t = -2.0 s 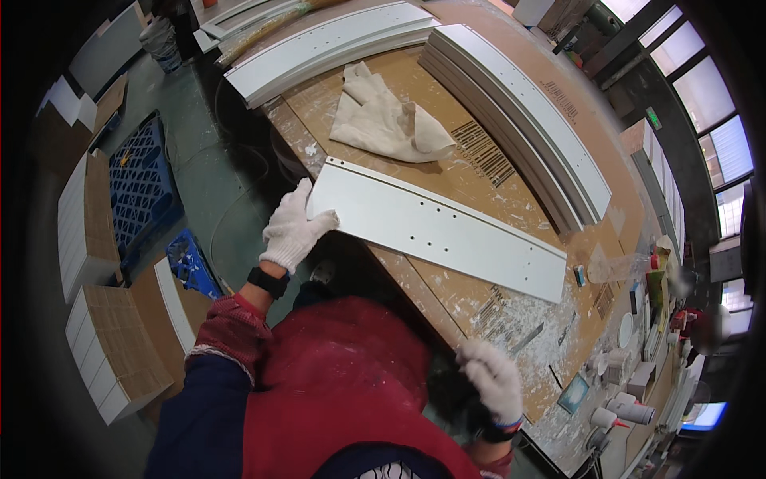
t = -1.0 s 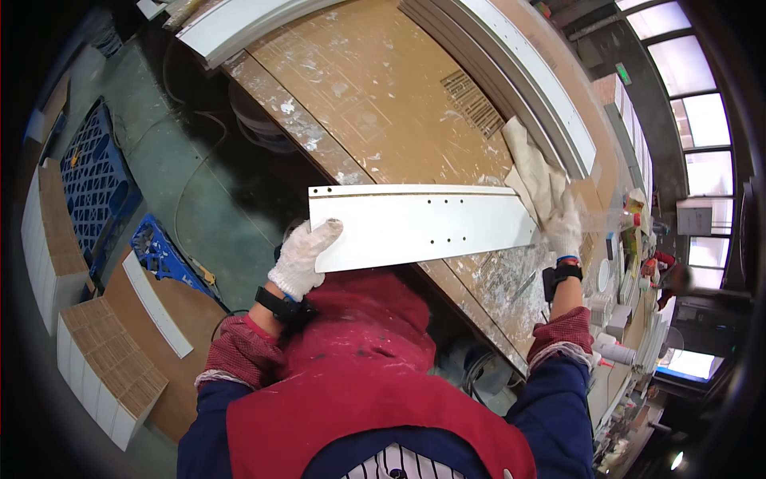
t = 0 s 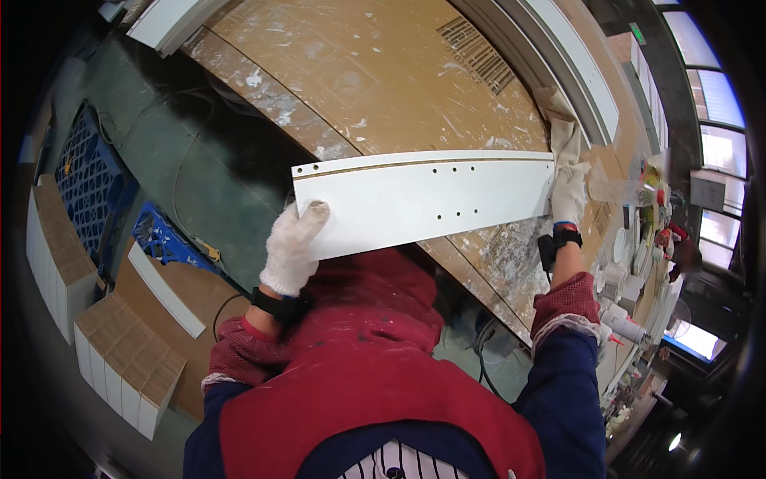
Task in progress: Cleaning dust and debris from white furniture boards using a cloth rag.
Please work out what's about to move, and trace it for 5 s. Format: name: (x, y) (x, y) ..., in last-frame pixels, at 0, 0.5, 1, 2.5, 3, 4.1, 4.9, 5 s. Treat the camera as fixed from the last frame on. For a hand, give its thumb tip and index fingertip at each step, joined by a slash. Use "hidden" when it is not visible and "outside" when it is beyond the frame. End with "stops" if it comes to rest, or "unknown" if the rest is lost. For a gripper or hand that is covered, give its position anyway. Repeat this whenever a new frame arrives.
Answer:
white furniture board with drilled holes: (437, 198) (409, 206) (372, 216) (391, 197) (373, 199) (430, 200) (442, 211) (441, 210)
beige cloth rag: (564, 134) (421, 133) (411, 152) (214, 168) (468, 72) (454, 42) stops
small blue block tool: (580, 190) (580, 190) (580, 190) (580, 190) (580, 190) (580, 190) (283, 248) (280, 243)
left hand: (320, 203)/(330, 196) (283, 252)/(285, 236) (218, 251)/(217, 238) (282, 237)/(256, 200) (273, 233)/(294, 217) (308, 268)/(313, 260) (332, 266)/(344, 262) (334, 266)/(346, 261)
right hand: (564, 168)/(569, 172) (453, 192)/(454, 183) (440, 199)/(446, 193) (266, 215)/(267, 208) (508, 95)/(495, 84) (569, 214)/(574, 209) (301, 242)/(284, 224) (292, 240)/(277, 224)

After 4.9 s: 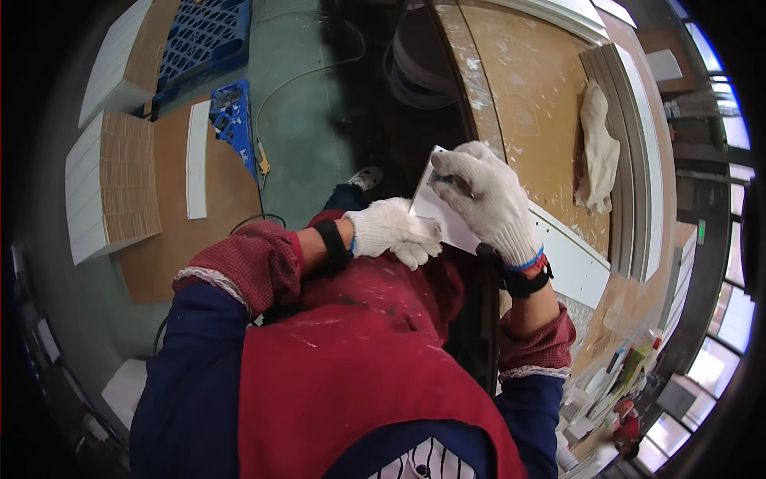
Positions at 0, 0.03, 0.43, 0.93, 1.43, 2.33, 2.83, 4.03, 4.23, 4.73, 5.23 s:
white furniture board with drilled holes: (542, 243) (543, 242) (473, 220) (472, 219) (470, 215) (522, 234) (515, 232) (518, 229) (517, 227) (523, 234) (464, 202)
small blue block tool: (443, 178) (440, 174) (430, 148) (435, 141) (439, 122) (414, 181) hidden (429, 181) (454, 215) (500, 283) (576, 336)
left hand: (438, 229)/(434, 237) (440, 229)/(436, 237) (442, 230)/(439, 238) (441, 234)/(441, 238) (440, 237)/(441, 238) (429, 234)/(433, 230) (403, 201)/(425, 198) (384, 148)/(424, 189) (385, 146)/(423, 192) (422, 209)/(415, 205) (324, 119)/(333, 118)
right hand: (449, 188)/(448, 166) (441, 181)/(439, 162) (442, 145)/(438, 130) (445, 140)/(445, 126) (441, 131)/(449, 113) (414, 181)/(422, 164) (409, 207)/(409, 185) (415, 190)/(426, 165) (364, 234)/(365, 213) (484, 284)/(490, 268) (566, 333)/(570, 330)

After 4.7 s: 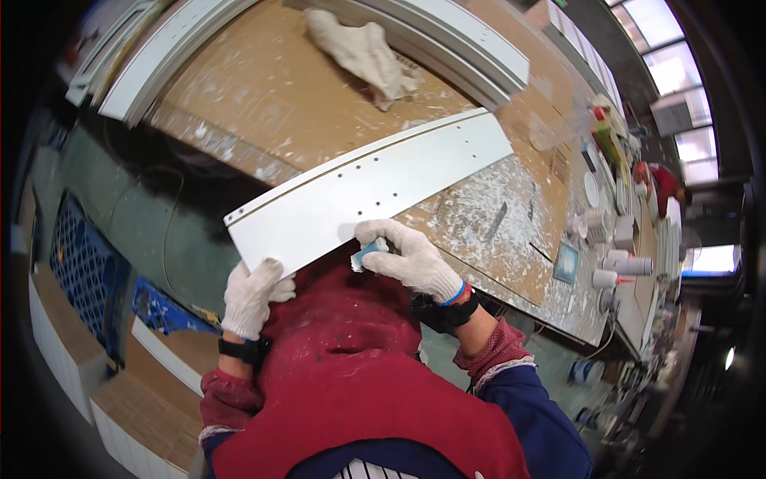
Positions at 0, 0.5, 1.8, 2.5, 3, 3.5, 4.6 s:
white furniture board with drilled holes: (371, 183) (325, 203) (327, 207) (328, 198) (333, 196) (335, 187) (332, 184)
small blue block tool: (370, 253) (510, 201) (483, 139) (509, 148) (515, 164) stops
thin metal scraper blade: (496, 223) (496, 223) (496, 223) (496, 223) (496, 223) (496, 223) (496, 178)
left hand: (274, 263)/(277, 259) (176, 274)/(183, 263) (215, 240)/(217, 232) (224, 229)/(229, 220) (231, 223)/(235, 212) (241, 219)/(246, 207) (254, 218)/(261, 208)
right hand: (368, 261)/(364, 243) (507, 201)/(508, 194) (479, 137)/(483, 135) (503, 143)/(508, 140) (374, 259)/(395, 199) (492, 214)/(509, 207) (510, 180)/(513, 184)

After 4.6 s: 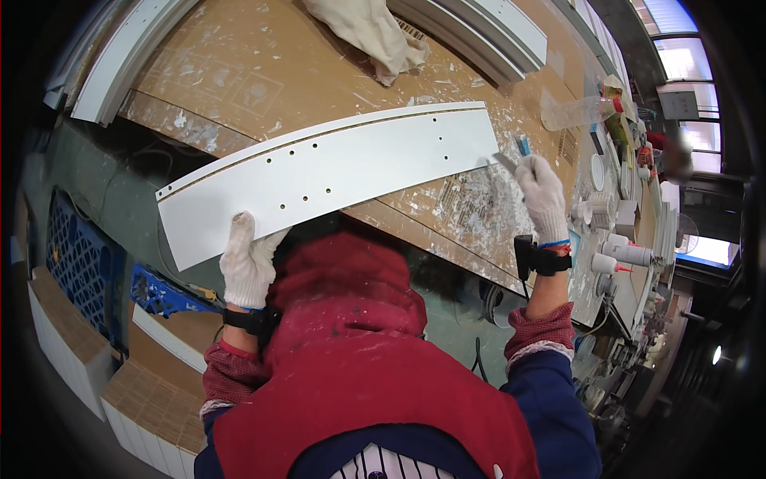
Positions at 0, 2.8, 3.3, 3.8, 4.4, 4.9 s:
white furniture board with drilled holes: (329, 170) (321, 162) (316, 162) (334, 162) (303, 189) (304, 192)
thin metal scraper blade: (506, 163) hidden (191, 324) (310, 163) (391, 160) (499, 131)
left hand: (245, 214)/(253, 200) (308, 241)/(306, 220) (297, 253)/(289, 228) (247, 237)/(247, 217) (174, 255)/(180, 243) (172, 256)/(177, 243)
right hand: (521, 167)/(523, 170) (217, 255)/(210, 248) (239, 308)/(225, 307) (334, 176)/(337, 174) (399, 182)/(397, 178) (489, 149)/(493, 148)

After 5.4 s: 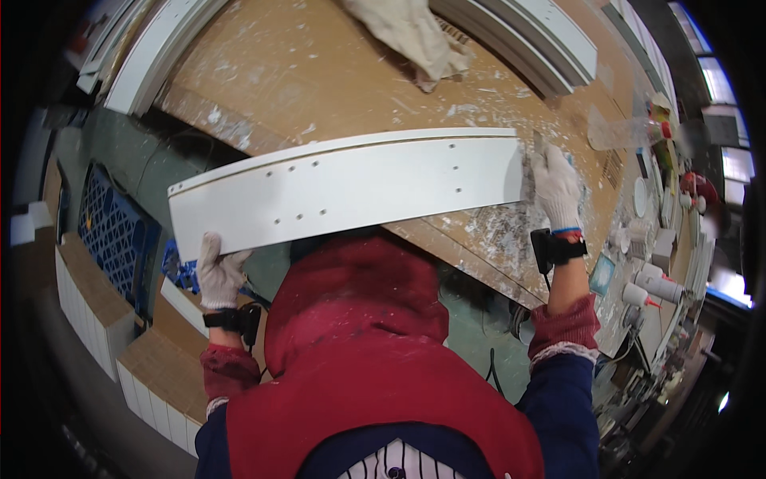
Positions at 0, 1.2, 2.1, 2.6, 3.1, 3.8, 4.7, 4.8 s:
white furniture board with drilled holes: (341, 188) (341, 176) (337, 195) (366, 190) (305, 179) (306, 144) (294, 168) (304, 166)
small blue block tool: (570, 159) (570, 159) (570, 159) (570, 159) (570, 159) (566, 158) (479, 209) (468, 222)
thin metal scraper blade: (537, 144) (246, 225) (208, 301) (420, 244) (502, 219) (550, 222) stops
left hand: (210, 236)/(220, 218) (170, 217)/(234, 184) (197, 244)/(251, 209) (257, 229)/(282, 219) (207, 305)/(210, 291) (306, 303)/(316, 281) (280, 253)/(290, 249) (292, 237)/(302, 235)
right hand: (537, 154)/(544, 157) (322, 206)/(317, 207) (279, 281)/(277, 275) (455, 237)/(463, 247) (499, 219)/(502, 226) (566, 166)/(579, 159) (487, 213)/(485, 192) (475, 223)/(473, 203)

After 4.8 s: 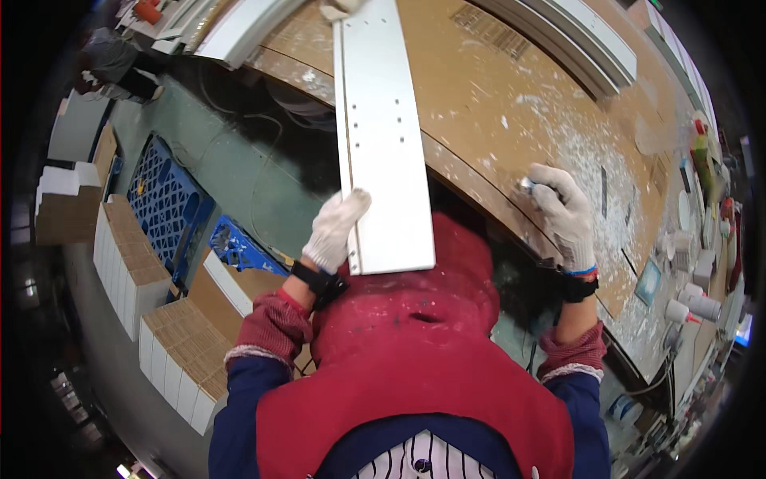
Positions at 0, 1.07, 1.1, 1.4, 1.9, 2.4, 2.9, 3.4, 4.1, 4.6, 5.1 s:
white furniture board with drilled holes: (382, 132) (435, 126) (434, 126) (434, 128) (433, 129) (410, 118) (414, 117) (416, 127) (417, 127) (418, 130) (427, 131)
small blue block tool: (530, 187) (520, 241) (524, 240) (518, 207) (555, 218) (575, 176) stops
thin metal scraper blade: (603, 192) (603, 192) (603, 192) (603, 192) (603, 192) (598, 176) (597, 182) (446, 204) (458, 207) (459, 244) (459, 253)
left hand: (363, 195)/(372, 198) (453, 201)/(455, 195) (452, 202)/(454, 195) (451, 203)/(454, 196) (450, 205)/(454, 196) (415, 199)/(417, 194) (419, 206)/(429, 206) (424, 208)/(436, 213) (417, 198)/(431, 209) stops
right hand: (535, 193)/(533, 175) (515, 242)/(524, 228) (517, 241)/(524, 228) (524, 213)/(516, 195) (554, 224)/(549, 207) (599, 188)/(607, 188) (595, 198)/(603, 202) (475, 204)/(470, 201) (485, 208)/(475, 201) (491, 243)/(475, 234) (491, 257)/(474, 245)

